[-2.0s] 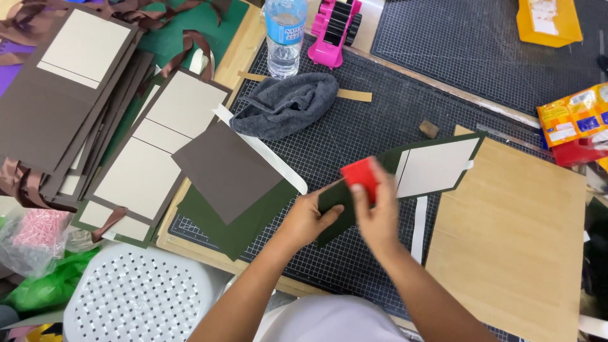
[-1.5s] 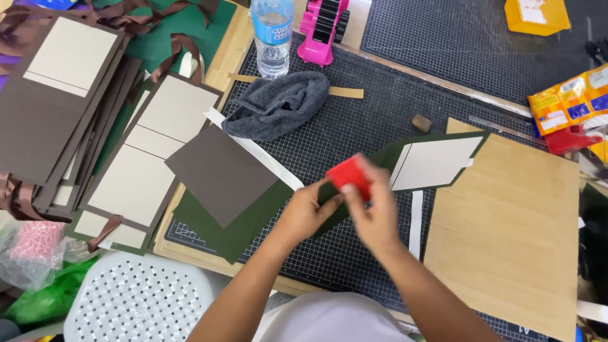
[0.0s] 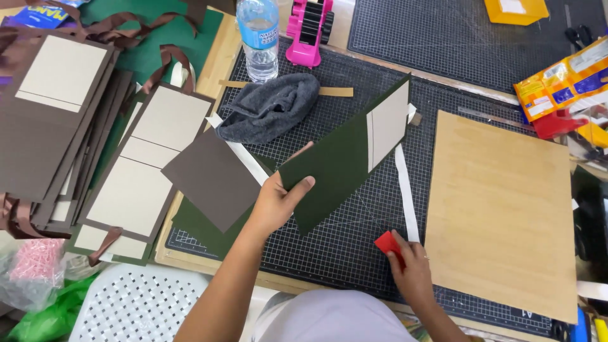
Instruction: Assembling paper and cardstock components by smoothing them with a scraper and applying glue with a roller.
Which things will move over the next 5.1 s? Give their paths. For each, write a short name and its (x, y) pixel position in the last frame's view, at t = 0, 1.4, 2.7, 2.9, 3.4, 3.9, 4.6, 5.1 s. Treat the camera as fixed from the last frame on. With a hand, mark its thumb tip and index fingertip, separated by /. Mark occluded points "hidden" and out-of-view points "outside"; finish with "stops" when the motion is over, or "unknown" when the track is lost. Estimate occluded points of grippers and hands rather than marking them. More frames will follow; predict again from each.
red plastic scraper: (388, 244) (370, 239) stops
green cardstock cover with white ribbons: (353, 157) (323, 166) (164, 182) (155, 189) outside (50, 141) (41, 129) (41, 129)
brown cardstock cover with brown ribbons: (148, 159) (148, 159) (148, 159) (148, 159) (148, 159) (148, 159) (148, 159) (125, 157)
left hand: (311, 178)/(312, 146) (300, 207)/(314, 205) (117, 242)/(81, 240) (132, 210)/(155, 203) outside (35, 153)/(36, 157) (164, 190)/(116, 162) (165, 186)/(116, 169)
right hand: (390, 254)/(394, 231) (444, 177)/(415, 166) (219, 170)/(207, 159) (203, 175)/(198, 164) (187, 155)/(181, 140) (254, 220)/(251, 212) (247, 227)/(243, 216) (262, 249)/(255, 235)

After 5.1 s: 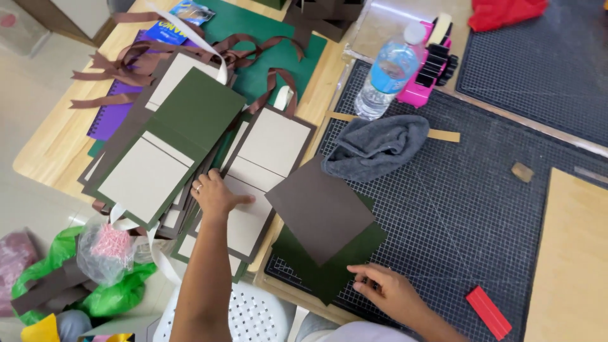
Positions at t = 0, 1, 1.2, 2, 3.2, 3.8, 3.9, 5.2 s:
red plastic scraper: (488, 313) (488, 313) (488, 313) (488, 313) (488, 313) (488, 313) (488, 313) (532, 331)
brown cardstock cover with brown ribbons: (255, 181) (399, 197) (544, 243) outside outside outside outside outside
left hand: (255, 198)/(214, 175) (337, 235)/(292, 218) (465, 275)/(438, 241) outside outside outside outside outside/(539, 336)
right hand: (357, 285)/(348, 268) (508, 304)/(481, 257) (576, 311)/(566, 285) outside outside outside outside outside

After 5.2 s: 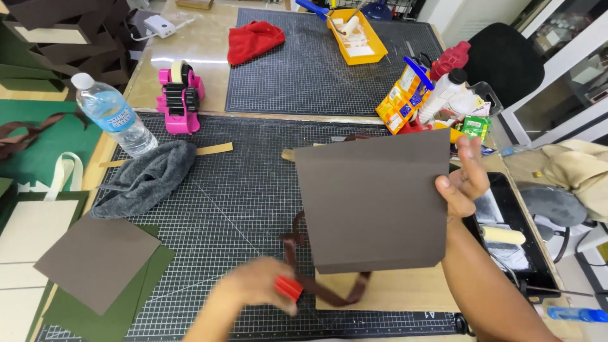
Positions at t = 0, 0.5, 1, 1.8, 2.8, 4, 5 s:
brown cardstock cover with brown ribbons: (373, 204) (322, 209) (305, 189) (271, 155) (313, 161) (427, 228) (380, 246)
left hand: (294, 313)/(296, 289) (287, 189)/(293, 179) (260, 159)/(275, 157) (181, 96)/(210, 90) (217, 120)/(266, 112) (359, 111)/(368, 125) (351, 179)/(350, 165)
right hand: (426, 185)/(440, 180) (396, 173)/(391, 159) (372, 192)/(364, 186) (359, 208)/(350, 202) (369, 240)/(367, 216) outside/(522, 323) outside/(438, 325)

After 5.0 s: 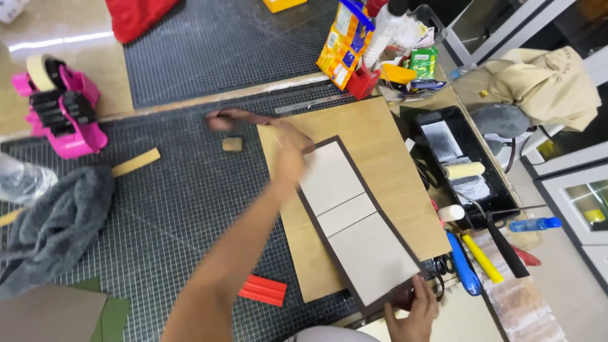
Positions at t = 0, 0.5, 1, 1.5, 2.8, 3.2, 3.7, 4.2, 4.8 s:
glue roller with black handle: (486, 214) (486, 214) (489, 214) (517, 212) (509, 198) (424, 227) (388, 233) (385, 235) (377, 211)
left hand: (303, 153)/(298, 137) (336, 207)/(328, 172) (444, 251)/(451, 244) (479, 235)/(477, 237) (472, 265)/(482, 260) (376, 265)/(377, 250) (370, 272)/(370, 252) (373, 280)/(370, 252) (372, 280)/(370, 254)
right hand: (387, 307)/(417, 277) (437, 341)/(453, 313) (484, 258)/(507, 235) (519, 242)/(514, 226) (519, 222)/(515, 203) (444, 259)/(434, 233) (408, 262)/(400, 239) (406, 263)/(397, 242) (399, 234)/(388, 215)

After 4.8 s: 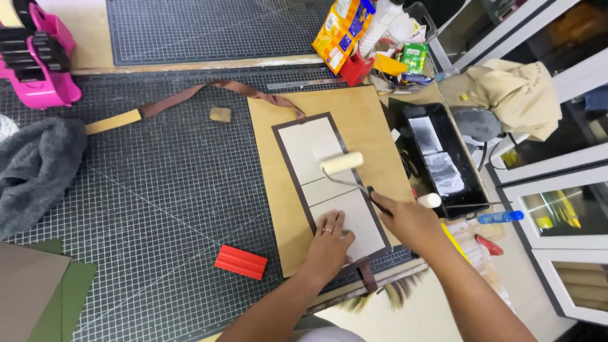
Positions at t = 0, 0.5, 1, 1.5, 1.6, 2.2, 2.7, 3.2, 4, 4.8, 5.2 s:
glue roller with black handle: (365, 188) (365, 188) (343, 147) (344, 145) (350, 148) (348, 143) (339, 135) (343, 143) (363, 168) (314, 142) (319, 151)
right hand: (383, 214)/(373, 196) (383, 214)/(374, 197) (357, 169)/(350, 153) (362, 164)/(352, 149) (369, 165)/(360, 152) (370, 161)/(359, 145) (357, 153)/(347, 138) (367, 160)/(354, 145) (389, 185)/(376, 171) (331, 163)/(323, 145) (338, 173)/(328, 154)

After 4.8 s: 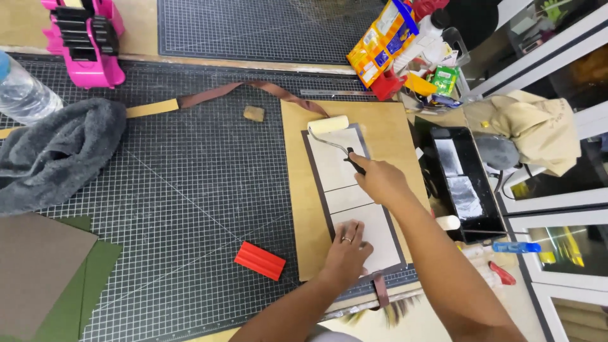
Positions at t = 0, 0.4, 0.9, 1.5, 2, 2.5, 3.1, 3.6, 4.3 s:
glue roller with black handle: (346, 151) (350, 161) (350, 160) (346, 165) (339, 157) (362, 213) (363, 222) (362, 223) (358, 218)
right hand: (360, 174)/(353, 155) (368, 185)/(358, 165) (366, 184)/(357, 164) (365, 188)/(354, 169) (355, 181)/(346, 161) (384, 248)/(373, 223) (386, 255)/(374, 233) (383, 256)/(373, 234) (378, 248)/(369, 228)

